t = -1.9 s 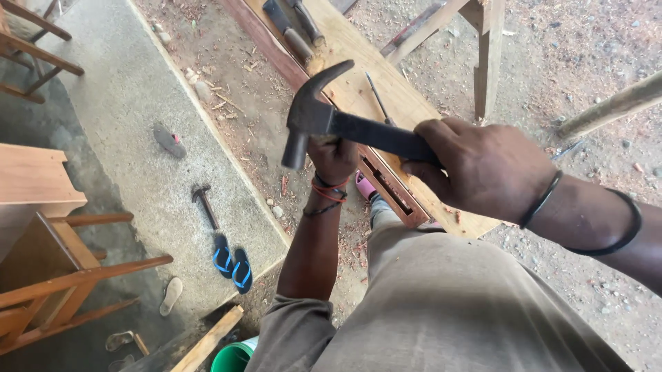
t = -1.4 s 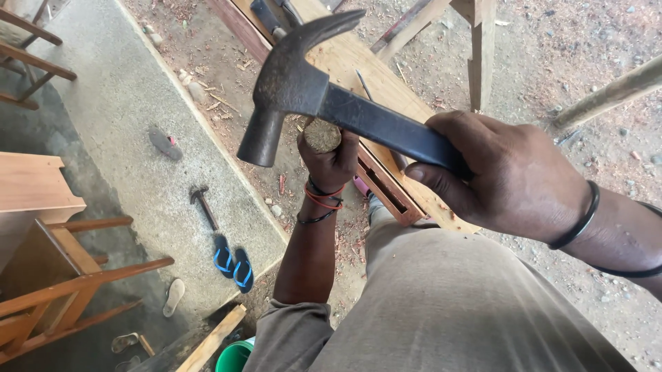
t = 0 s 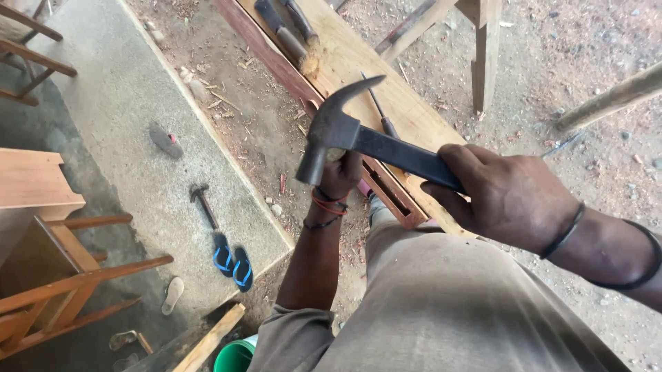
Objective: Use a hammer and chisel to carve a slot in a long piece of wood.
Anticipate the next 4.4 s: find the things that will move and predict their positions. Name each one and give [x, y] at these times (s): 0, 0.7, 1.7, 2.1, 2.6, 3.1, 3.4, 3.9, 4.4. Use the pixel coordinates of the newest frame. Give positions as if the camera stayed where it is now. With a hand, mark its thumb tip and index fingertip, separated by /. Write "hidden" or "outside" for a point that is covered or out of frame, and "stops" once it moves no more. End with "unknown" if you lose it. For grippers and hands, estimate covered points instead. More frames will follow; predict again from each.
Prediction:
claw hammer with black handle: [388, 149] [500, 174] [497, 191] [498, 181] [495, 179] [492, 187] [491, 196] [490, 184] [478, 206]
narrow chisel with worn wooden handle: [336, 155] [312, 111] [332, 116] [332, 215] [314, 195] [350, 117] stops
left hand: [357, 142]/[358, 141] [274, 85]/[295, 89] [331, 110]/[319, 91] [362, 191]/[373, 170] [329, 165]/[334, 141] [372, 151]/[369, 127] [373, 172]/[370, 140] [369, 126]/[358, 108] [350, 177]/[365, 175]
right hand: [429, 189]/[445, 161] [497, 199]/[518, 199] [493, 218]/[529, 200] [493, 208]/[530, 169] [488, 204]/[520, 165] [488, 212]/[522, 179] [489, 219]/[523, 189] [485, 211]/[519, 179] [504, 167]/[484, 178]

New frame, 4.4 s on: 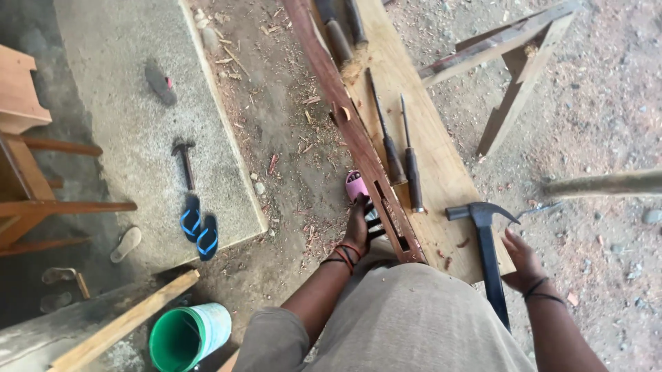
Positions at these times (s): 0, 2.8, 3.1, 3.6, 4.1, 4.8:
claw hammer with black handle: [489, 258] [489, 258] [489, 258] [489, 258] [489, 258] [443, 243]
narrow chisel with metal-capped dark handle: [411, 155] [411, 155] [411, 155] [411, 155] [391, 161] [344, 105]
left hand: [358, 193]/[371, 193] [405, 229]/[395, 188] [357, 142]/[339, 113] [382, 164]/[392, 154] [407, 190]/[407, 188] [349, 119]/[348, 82]
right hand: [506, 229]/[483, 232] outside [451, 295]/[496, 274] [452, 282]/[479, 260] unknown

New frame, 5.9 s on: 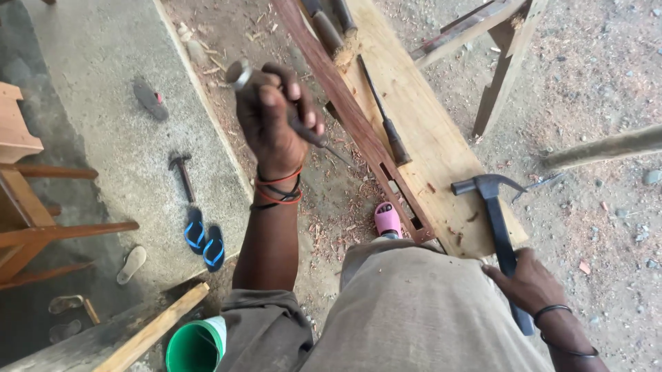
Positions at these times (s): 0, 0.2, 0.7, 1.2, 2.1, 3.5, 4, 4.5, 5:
claw hammer with black handle: [501, 236] [500, 232] [501, 224] [505, 216] [504, 211] [510, 205] [520, 206] [527, 180] [460, 91]
narrow chisel with metal-capped dark handle: [293, 120] [319, 117] [346, 101] [328, 90] [331, 88] hidden hidden [363, 100] [355, 105]
left hand: [262, 94]/[278, 89] [296, 104]/[305, 77] [369, 92]/[369, 105] [349, 77]/[348, 105] [349, 68]/[346, 101] [390, 75]/[382, 104] [366, 83]/[361, 117] [389, 86]/[377, 114] [380, 93]/[375, 114]
right hand: [485, 267]/[518, 260] [488, 267]/[510, 261] [492, 263]/[511, 259] [496, 258]/[514, 251] [496, 254]/[512, 244] [498, 246]/[518, 237] [509, 242]/[533, 241] [530, 222]/[546, 214] [517, 177]/[540, 140]

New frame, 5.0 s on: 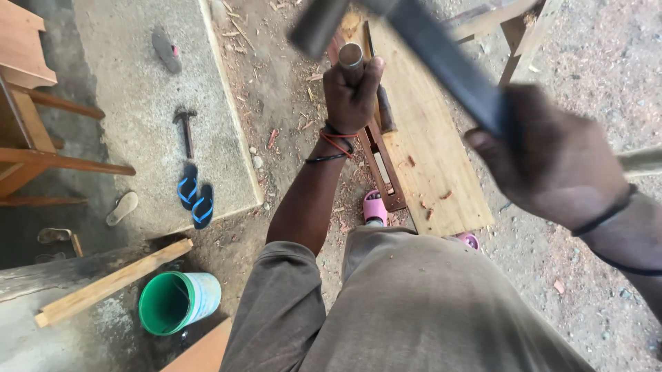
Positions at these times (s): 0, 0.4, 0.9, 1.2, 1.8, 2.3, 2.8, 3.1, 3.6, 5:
claw hammer with black handle: [447, 64] [445, 59] [418, 87] [532, 7] [526, 3] [445, 5] [411, 75] [460, 21] [481, 6] [479, 145]
narrow chisel with metal-capped dark handle: [353, 68] [345, 71] [352, 82] [347, 80] [347, 80] [344, 78] [347, 80] [351, 80] [352, 86] [348, 113]
left hand: [378, 60]/[371, 83] [371, 61]/[362, 87] [374, 76]/[370, 91] [373, 70]/[368, 90] [372, 72]/[367, 89] [370, 71]/[362, 92] [372, 77]/[365, 90] [375, 77]/[369, 94] [378, 78]/[370, 98] [369, 95]/[366, 114]
right hand: [477, 137]/[504, 108] [481, 140]/[505, 110] [466, 148]/[489, 131] [491, 105]/[520, 72] [486, 100]/[515, 76] [477, 108]/[503, 90] [455, 129]/[480, 116] [475, 120]/[495, 101] [481, 114]/[505, 87] [486, 189]/[498, 188]

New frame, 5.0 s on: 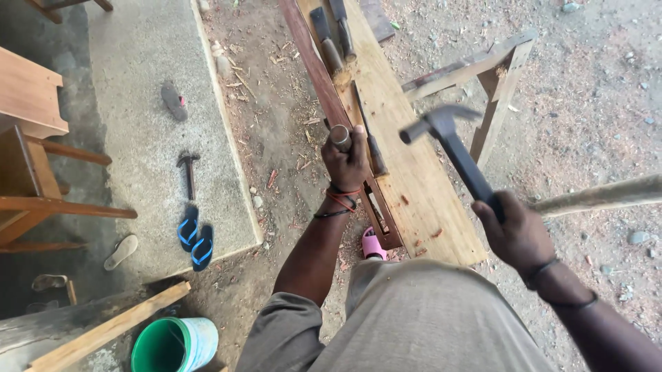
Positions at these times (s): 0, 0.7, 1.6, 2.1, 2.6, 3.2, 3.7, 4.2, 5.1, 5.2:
claw hammer with black handle: [465, 167] [465, 198] [463, 196] [458, 196] [457, 196] [456, 196] [457, 197] [457, 197] [457, 190] [454, 175]
narrow chisel with metal-capped dark handle: [341, 143] [340, 118] [313, 102] [315, 94] [310, 91] [303, 92] [308, 95] [307, 95] [312, 107] [315, 110]
left hand: [360, 126]/[358, 143] [356, 107]/[356, 125] [322, 101]/[331, 107] [324, 92]/[333, 101] [318, 89]/[328, 99] [309, 89]/[321, 99] [316, 93]/[327, 101] [315, 93]/[326, 101] [332, 98]/[332, 112] [335, 101]/[335, 115]
right hand: [476, 208]/[488, 208] [472, 232]/[492, 233] [468, 228]/[489, 227] [462, 228]/[483, 228] [460, 227]/[481, 227] [459, 228]/[481, 229] [460, 229]/[482, 230] [461, 229]/[483, 230] [461, 219]/[479, 225] [460, 209]/[476, 213]

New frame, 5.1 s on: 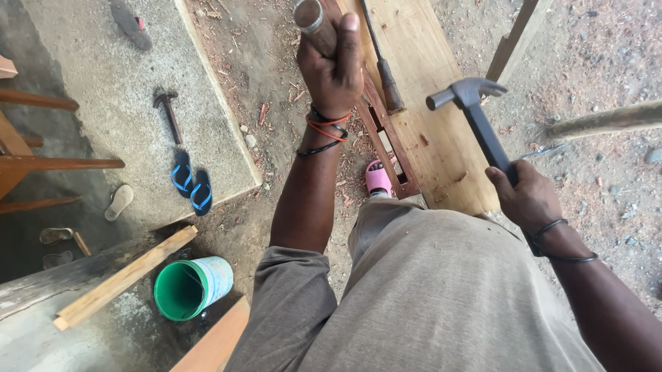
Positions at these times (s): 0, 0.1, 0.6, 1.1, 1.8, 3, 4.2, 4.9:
claw hammer with black handle: [486, 136] [489, 120] [437, 65] [550, 31] [437, 63] [415, 92] [415, 86] [419, 81]
narrow chisel with metal-capped dark handle: [322, 36] [327, 41] [348, 57] [341, 61] [353, 70] [352, 78] [351, 72] [354, 67]
left hand: [350, 21]/[349, 43] [356, 25]/[354, 47] [379, 48]/[370, 66] [372, 47]/[362, 69] [380, 63]/[371, 75] [380, 62]/[371, 79] [374, 65]/[364, 71] [376, 62]/[368, 71]
right hand: [490, 171]/[508, 176] [494, 161]/[510, 164] [481, 140]/[516, 108] [512, 136]/[545, 87] [480, 137]/[512, 107] [459, 130]/[486, 114] [460, 133]/[487, 113] [461, 144]/[483, 127]

